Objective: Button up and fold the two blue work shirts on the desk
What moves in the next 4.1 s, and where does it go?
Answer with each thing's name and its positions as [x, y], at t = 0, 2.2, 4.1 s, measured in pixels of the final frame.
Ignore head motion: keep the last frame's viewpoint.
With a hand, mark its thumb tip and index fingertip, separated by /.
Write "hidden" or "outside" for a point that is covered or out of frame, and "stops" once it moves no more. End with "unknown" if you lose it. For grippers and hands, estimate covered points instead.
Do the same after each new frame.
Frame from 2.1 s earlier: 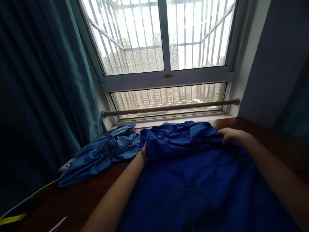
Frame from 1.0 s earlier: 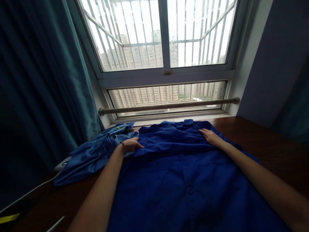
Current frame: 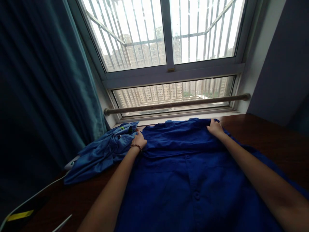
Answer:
dark blue work shirt with white logo: [191, 171] [196, 151] outside
left hand: [147, 139]/[144, 131] [148, 104]/[147, 101] outside

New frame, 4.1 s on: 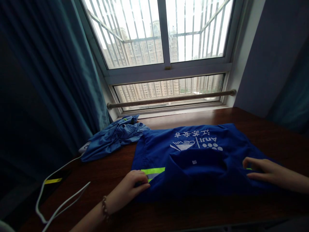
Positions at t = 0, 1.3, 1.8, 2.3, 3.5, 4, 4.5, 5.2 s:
dark blue work shirt with white logo: [193, 158] hidden hidden [227, 118] stops
light blue work shirt with neon stripe: [115, 137] [115, 137] [115, 137] [115, 137] [155, 150] [178, 161] [184, 162] [183, 161]
left hand: [150, 184]/[148, 188] [167, 154]/[168, 144] [168, 155]/[168, 146] [155, 144]/[152, 136] [149, 141]/[141, 135] [163, 152]/[163, 141] [146, 144]/[143, 140] [133, 145]/[135, 139]

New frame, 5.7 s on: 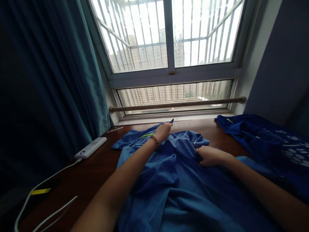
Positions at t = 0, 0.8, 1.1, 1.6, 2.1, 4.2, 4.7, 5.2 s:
light blue work shirt with neon stripe: [179, 177] [179, 170] [179, 170] [178, 169] [176, 170] [162, 188] [165, 182] [172, 187]
left hand: [170, 129]/[172, 128] [173, 129]/[173, 127] [179, 127]/[174, 116] [175, 133]/[176, 132] [172, 134]/[174, 130] unknown
right hand: [201, 162]/[197, 156] [214, 128]/[212, 124] [212, 129]/[210, 121] [197, 144]/[196, 143] [194, 164]/[186, 156] outside [193, 171]/[190, 157] [195, 165]/[197, 167]

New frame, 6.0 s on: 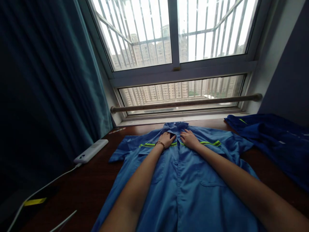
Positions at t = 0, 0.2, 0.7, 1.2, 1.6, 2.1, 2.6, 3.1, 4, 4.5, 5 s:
left hand: [175, 136]/[172, 133] [177, 138]/[173, 135] [175, 140]/[177, 141] [173, 142]/[175, 142] [176, 142]/[176, 142] [178, 144]/[176, 142] [177, 143]/[176, 143] [176, 145]/[176, 143] [178, 143]/[175, 145] [178, 144]/[176, 144] [177, 141]/[175, 141]
right hand: [180, 138]/[179, 135] [181, 141]/[179, 141] [179, 141]/[179, 144] [180, 146]/[179, 143] [180, 139]/[180, 138] [177, 140]/[179, 138] [177, 140]/[177, 137] [178, 140]/[176, 137] [177, 143]/[177, 143] [177, 143]/[177, 142] [178, 141]/[176, 137]

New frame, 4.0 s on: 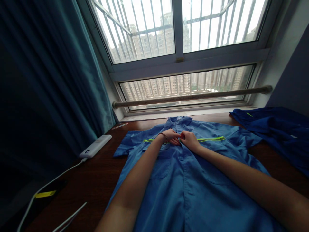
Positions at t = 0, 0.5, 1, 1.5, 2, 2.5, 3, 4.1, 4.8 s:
left hand: [182, 137]/[180, 140] [182, 139]/[180, 139] [182, 135]/[180, 136] [185, 133]/[177, 134] [183, 129]/[177, 131] [184, 132]/[178, 130] [184, 135]/[179, 130] [182, 136]/[181, 132] [181, 137]/[180, 132]

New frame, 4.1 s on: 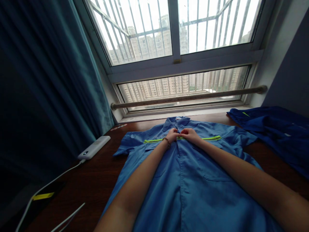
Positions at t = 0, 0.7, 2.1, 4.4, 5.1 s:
left hand: [180, 136]/[179, 132] [179, 137]/[178, 132] [182, 138]/[174, 136] [177, 137]/[178, 132] [178, 130]/[176, 126]

